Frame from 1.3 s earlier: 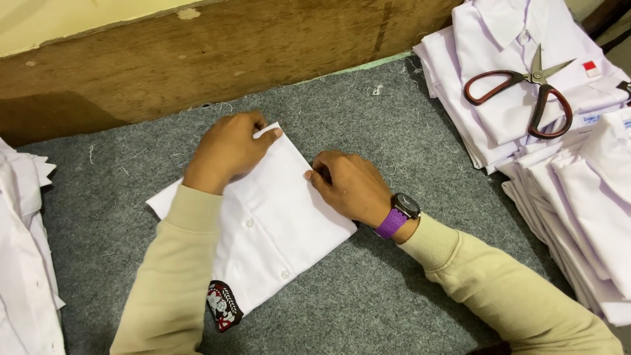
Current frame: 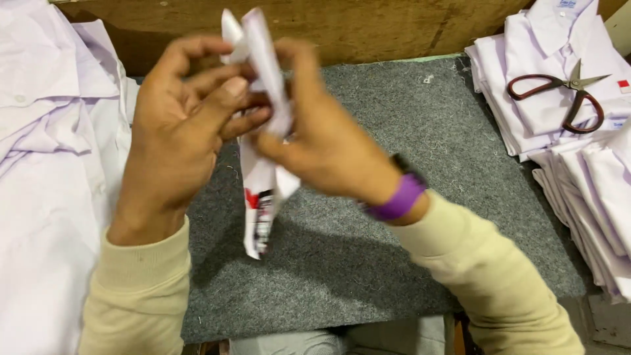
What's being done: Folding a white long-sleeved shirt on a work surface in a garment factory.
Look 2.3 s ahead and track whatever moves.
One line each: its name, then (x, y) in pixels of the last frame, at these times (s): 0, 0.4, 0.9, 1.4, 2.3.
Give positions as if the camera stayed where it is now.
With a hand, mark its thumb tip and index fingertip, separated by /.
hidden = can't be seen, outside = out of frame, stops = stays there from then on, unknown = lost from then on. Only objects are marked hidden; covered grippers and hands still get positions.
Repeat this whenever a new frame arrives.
folded white shirt with flag patch: (260, 138) (339, 200) (346, 210) (346, 203) (336, 194)
left hand: (245, 86)/(231, 55) (199, 94)/(197, 82) (264, 186)/(262, 181) (273, 184)/(272, 180) (258, 172)/(255, 175)
right hand: (255, 137)/(266, 56) (376, 144)/(375, 125) (361, 143)/(356, 131) (360, 129)/(356, 124) (358, 121)/(355, 106)

